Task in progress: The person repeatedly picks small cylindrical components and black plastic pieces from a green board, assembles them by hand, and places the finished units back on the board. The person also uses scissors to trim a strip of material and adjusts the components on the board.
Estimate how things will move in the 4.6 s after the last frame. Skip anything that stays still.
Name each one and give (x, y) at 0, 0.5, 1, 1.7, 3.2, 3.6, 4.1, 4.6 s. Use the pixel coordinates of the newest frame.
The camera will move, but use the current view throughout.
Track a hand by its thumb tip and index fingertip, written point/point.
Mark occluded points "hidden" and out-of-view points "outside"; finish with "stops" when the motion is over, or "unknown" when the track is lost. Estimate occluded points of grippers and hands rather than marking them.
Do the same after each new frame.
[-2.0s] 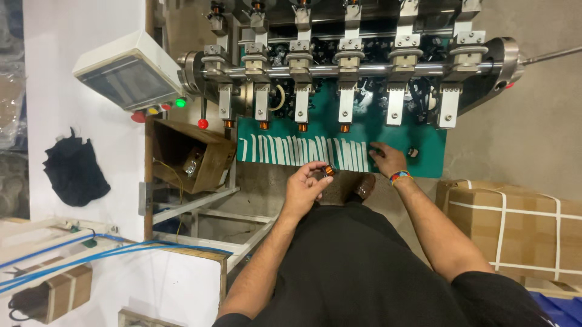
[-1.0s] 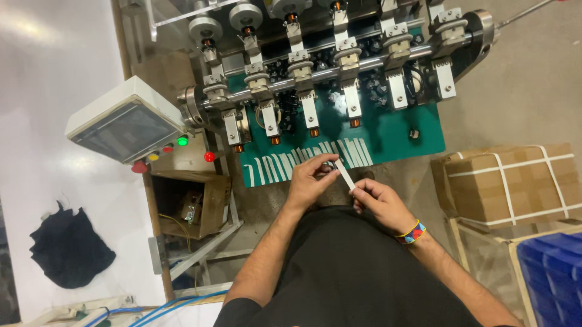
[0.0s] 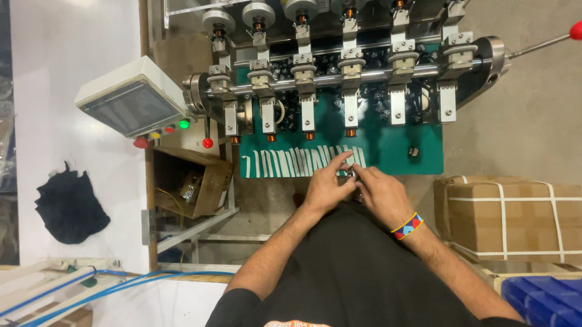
copper coil on black bobbin: (350, 173) (419, 163) (406, 149) stops
copper coil on black bobbin: (350, 133) (350, 133) (350, 133) (330, 185) (328, 172) (339, 173) (311, 175) (327, 176)
white tape strip: (362, 157) (362, 157) (362, 157) (362, 157) (342, 178) (344, 174) (321, 189) (322, 179)
left hand: (348, 183)/(345, 158) (337, 131)/(357, 108) (341, 144)/(345, 150) (325, 193)/(334, 177) (332, 180)/(326, 165) (338, 182)/(342, 165) (314, 180)/(316, 163) (318, 175)/(330, 171)
right hand: (358, 186)/(355, 170) (414, 162)/(419, 158) (364, 148)/(360, 139) (342, 172)/(343, 196) (344, 172)/(343, 169) (346, 174)/(348, 158) (336, 184)/(327, 196) (339, 171)/(337, 166)

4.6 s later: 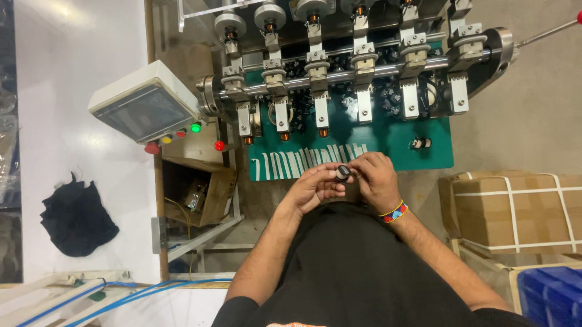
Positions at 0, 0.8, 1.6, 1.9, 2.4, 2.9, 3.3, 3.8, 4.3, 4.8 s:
copper coil on black bobbin: (343, 172) (375, 177) (402, 143) stops
copper coil on black bobbin: (324, 133) (324, 133) (324, 133) (321, 136) (334, 176) (360, 166) (346, 159) (335, 171) (343, 167) (345, 176)
white tape strip: (367, 156) (367, 156) (367, 156) (367, 156) (367, 156) (367, 156) (367, 156) (358, 153) (351, 189) (341, 178)
left hand: (333, 172)/(344, 168) (371, 174)/(357, 170) (319, 141)/(321, 140) (326, 166)/(326, 166) (335, 184)/(340, 166) (357, 178)/(358, 162) (345, 168)/(339, 155) (337, 181)/(330, 167) (343, 176)/(347, 160) (335, 175)/(345, 171)
right hand: (355, 167)/(352, 161) (382, 184)/(381, 174) (340, 149)/(337, 138) (323, 127)/(320, 137) (348, 164)/(347, 188) (369, 167)/(370, 170) (358, 187)/(354, 185) (357, 159)/(358, 158) (353, 177)/(358, 161) (355, 172)/(354, 166)

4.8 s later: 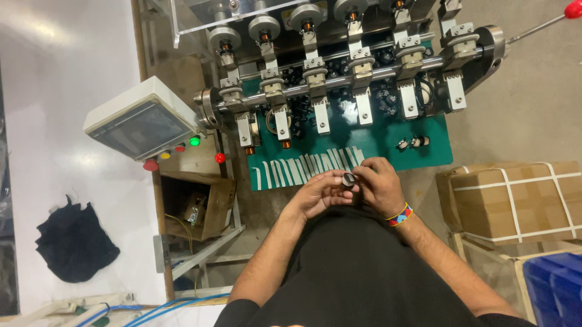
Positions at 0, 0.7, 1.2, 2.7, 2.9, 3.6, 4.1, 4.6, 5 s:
copper coil on black bobbin: (348, 179) (371, 175) (398, 151) stops
copper coil on black bobbin: (286, 144) (286, 144) (276, 140) (349, 154) (373, 177) (333, 170) (323, 175) (331, 168) (357, 170)
white tape strip: hidden (360, 158) (360, 158) (360, 158) (360, 158) (360, 158) (339, 193) (345, 177) (353, 174)
left hand: (338, 178)/(348, 174) (368, 175)/(359, 161) (285, 127)/(274, 120) (348, 163)/(347, 147) (365, 181)/(368, 169) (335, 176)/(328, 164) (328, 183)/(321, 167) (338, 176)/(338, 159) (345, 172)/(352, 165)
right hand: (358, 175)/(357, 169) (373, 186)/(369, 172) (389, 152)/(401, 145) (367, 172)/(361, 183) (376, 165)/(375, 169) (355, 155)/(355, 149) (341, 184)/(340, 178) (351, 193)/(349, 198) (365, 167)/(362, 161)

